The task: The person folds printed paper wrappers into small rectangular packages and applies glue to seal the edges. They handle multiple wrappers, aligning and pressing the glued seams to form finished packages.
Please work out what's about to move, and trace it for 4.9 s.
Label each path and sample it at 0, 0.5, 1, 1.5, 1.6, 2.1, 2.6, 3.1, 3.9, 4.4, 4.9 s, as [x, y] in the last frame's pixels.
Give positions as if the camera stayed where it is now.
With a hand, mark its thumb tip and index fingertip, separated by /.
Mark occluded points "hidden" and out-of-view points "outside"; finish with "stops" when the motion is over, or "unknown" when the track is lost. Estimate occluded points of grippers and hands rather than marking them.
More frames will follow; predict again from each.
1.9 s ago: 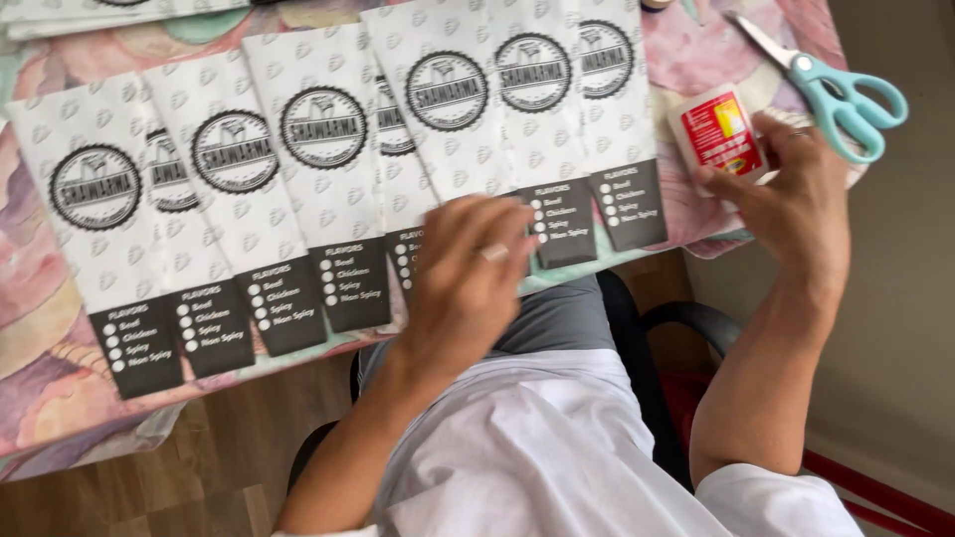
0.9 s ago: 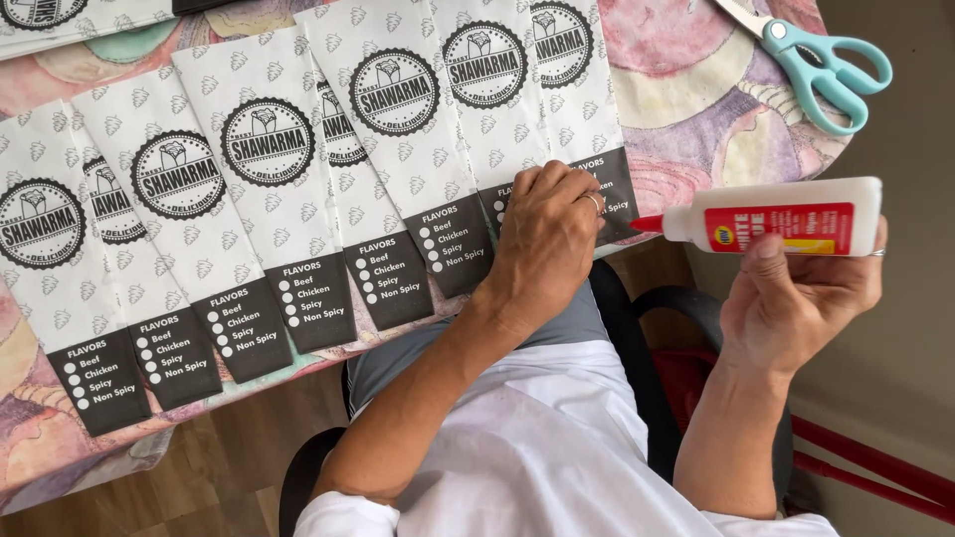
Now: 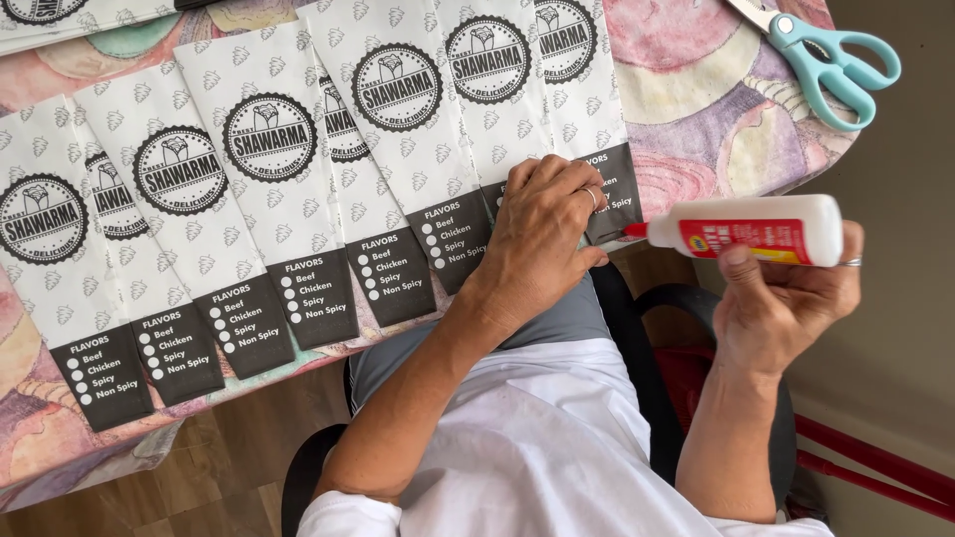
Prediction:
white glue bottle with red nozzle: [743, 231] [746, 230] [784, 229] [699, 237] [679, 240] [674, 245] [690, 248] [630, 255] [562, 270] [579, 266] [606, 263]
left hand: [608, 262]/[599, 209] [605, 259]/[599, 207] [602, 259]/[600, 204] [544, 253]/[535, 238] [544, 265]/[536, 232] [542, 282]/[537, 233] [546, 263]/[535, 237] [507, 240]/[534, 237] [471, 301]/[464, 256] [472, 302]/[465, 258] [473, 283]/[463, 263]
right hand: [735, 246]/[795, 240] [736, 243]/[800, 244] [780, 234]/[845, 216] [696, 257]/[754, 239] [667, 263]/[728, 243] [665, 261]/[719, 255] [682, 260]/[740, 265] [623, 277]/[670, 259] [554, 299]/[598, 261] [571, 289]/[617, 263] [600, 286]/[653, 268]

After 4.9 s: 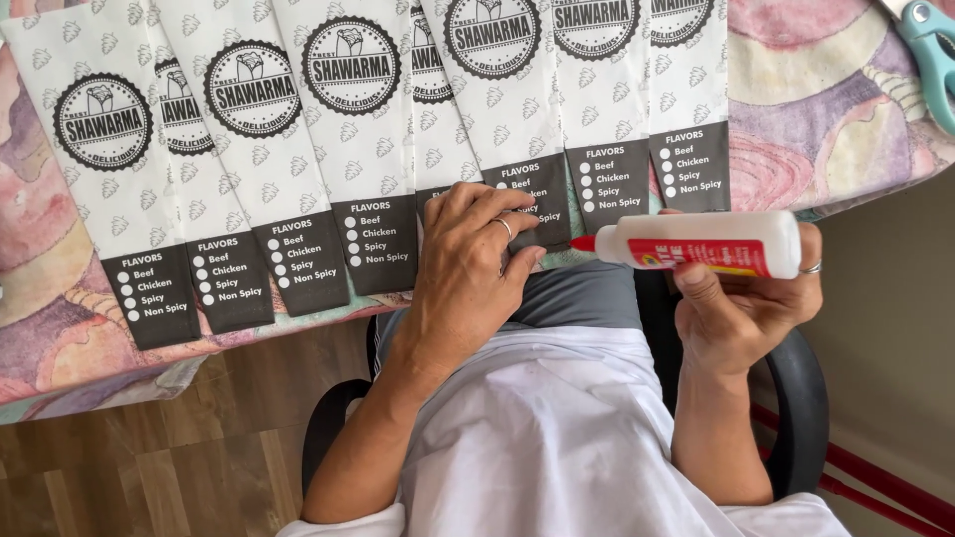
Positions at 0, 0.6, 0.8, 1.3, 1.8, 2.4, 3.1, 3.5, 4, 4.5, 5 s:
white glue bottle with red nozzle: [695, 245] [684, 241] [632, 242] [695, 241] [538, 265] [529, 264] [554, 266] [603, 257] [591, 255] [515, 264] [435, 269]
left hand: [540, 250]/[535, 227] [498, 224]/[536, 221] [500, 227]/[535, 221] [462, 229]/[465, 216] [463, 292]/[456, 238] [468, 295]/[456, 239] [434, 260]/[457, 239] [421, 256]/[453, 241] [418, 256]/[453, 242] [385, 287]/[372, 262] [371, 307]/[371, 261]
right hand: [688, 268]/[745, 257] [679, 258]/[715, 272] [621, 269]/[668, 238] [695, 265]/[737, 256] [515, 293]/[560, 260] [521, 294]/[562, 255] [541, 295]/[590, 261] [596, 282]/[635, 269] [581, 282]/[631, 254] [504, 294]/[555, 250] [422, 303]/[448, 257]

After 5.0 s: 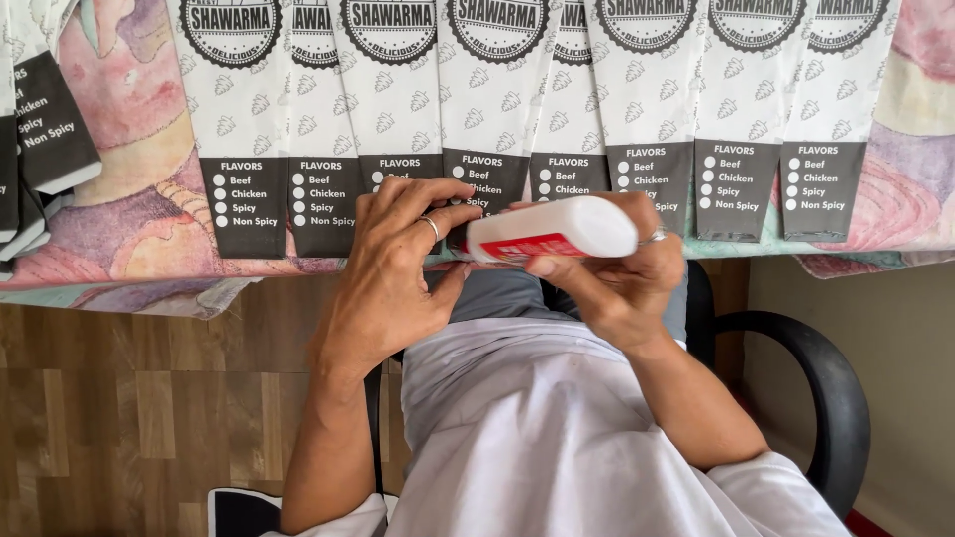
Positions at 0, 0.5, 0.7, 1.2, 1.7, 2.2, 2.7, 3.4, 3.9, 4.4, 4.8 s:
white glue bottle with red nozzle: [551, 233] [527, 232] [602, 235] [641, 246] [614, 246] [561, 238] [551, 235] [532, 229] [476, 222] [455, 226] [524, 231]
left hand: [465, 261]/[481, 213] [466, 262]/[485, 214] [476, 254]/[480, 215] [487, 246]/[486, 215] [484, 238]/[491, 217] [435, 252]/[490, 214] [426, 260]/[491, 214] [391, 246]/[395, 220] [388, 269]/[394, 219] [393, 260]/[391, 220] [394, 242]/[392, 221]
right hand: [531, 265]/[566, 224] [512, 261]/[531, 238] [590, 261]/[647, 236] [634, 277]/[684, 257] [601, 273]/[648, 245] [545, 268]/[595, 230] [538, 264]/[585, 226] [517, 261]/[570, 225] [469, 252]/[505, 243] [447, 255]/[477, 211] [514, 262]/[565, 227]

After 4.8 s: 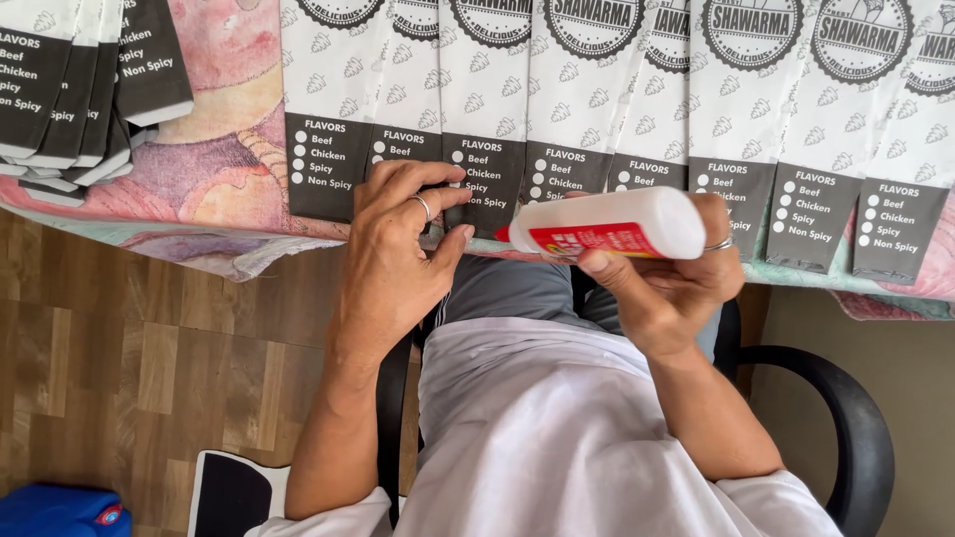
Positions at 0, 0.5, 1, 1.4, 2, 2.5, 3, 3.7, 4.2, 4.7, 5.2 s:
white glue bottle with red nozzle: [603, 227] [596, 218] [544, 220] [566, 225] [532, 217] [620, 222] [463, 203] [421, 184] [490, 201] [511, 197] [484, 190]
left hand: [466, 221]/[470, 200] [445, 218]/[470, 193] [428, 211]/[470, 193] [430, 212]/[471, 195] [443, 256]/[474, 199] [390, 216]/[410, 180] [365, 235]/[391, 193] [372, 237]/[380, 200] [388, 215]/[388, 196] [361, 220]/[390, 194] [339, 214]/[389, 192]
right hand: [590, 256]/[644, 228] [582, 245]/[626, 210] [524, 249]/[582, 203] [554, 251]/[596, 224] [515, 244]/[559, 201] [611, 250]/[640, 236] [448, 233]/[491, 183] [408, 217]/[435, 171] [476, 231]/[515, 207] [499, 228]/[533, 207] [470, 219]/[512, 172]

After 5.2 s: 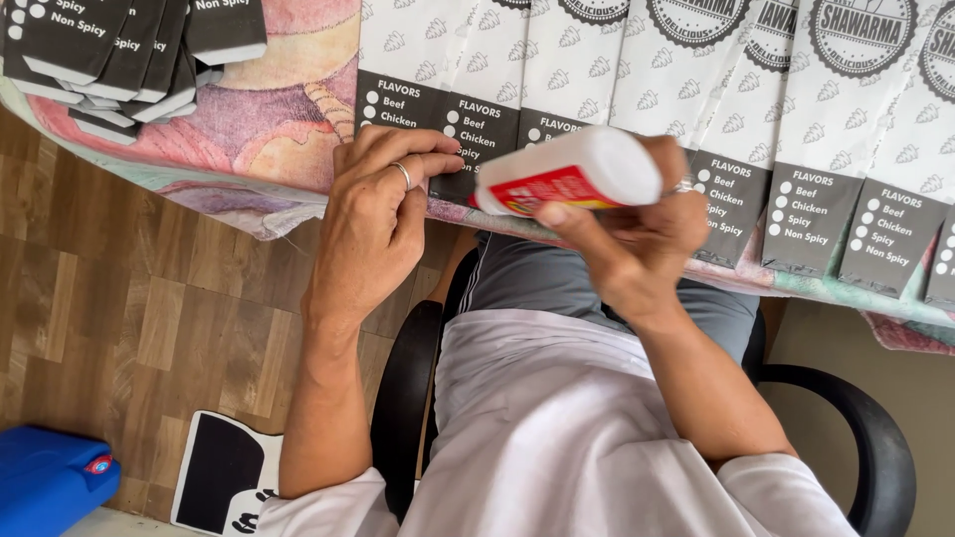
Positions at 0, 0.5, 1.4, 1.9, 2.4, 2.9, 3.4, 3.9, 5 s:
white glue bottle with red nozzle: [564, 175] [490, 148] [408, 129] [475, 139] [462, 147] [434, 141] [404, 130] [388, 124] outside
left hand: [406, 183]/[461, 166] [357, 164]/[361, 142] [348, 202]/[349, 143] [366, 175]/[357, 142] [346, 173]/[357, 142] [323, 174]/[358, 140] [310, 177]/[352, 137] [313, 169]/[339, 144] outside
right hand: [546, 203]/[595, 158] [477, 182]/[515, 143] [395, 160]/[440, 140] [462, 172]/[508, 143] [451, 180]/[486, 152] [419, 175]/[455, 139] [388, 164]/[423, 136] [368, 162]/[414, 124] outside

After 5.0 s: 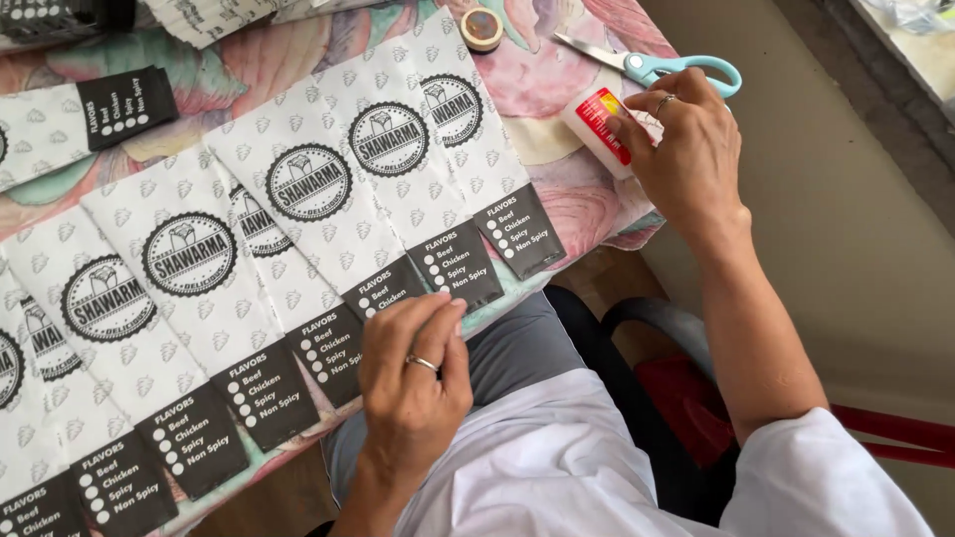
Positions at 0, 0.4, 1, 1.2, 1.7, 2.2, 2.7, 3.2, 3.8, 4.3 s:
left hand: [449, 320]/[461, 302] [535, 375]/[538, 358] [514, 296]/[522, 281] [526, 265]/[524, 238] [530, 268]/[521, 269] [525, 265]/[511, 265] [542, 245]/[513, 245] [520, 259]/[522, 252] [468, 312]/[461, 305] [455, 296]/[457, 304]
right hand: [616, 118]/[632, 99] [715, 30]/[737, 28] [556, 253]/[545, 225] [556, 257]/[546, 230] [551, 244]/[552, 244] [526, 246]/[551, 220] [543, 229]/[553, 220] [556, 223]/[554, 217] [504, 297]/[498, 284] [495, 279]/[500, 281]

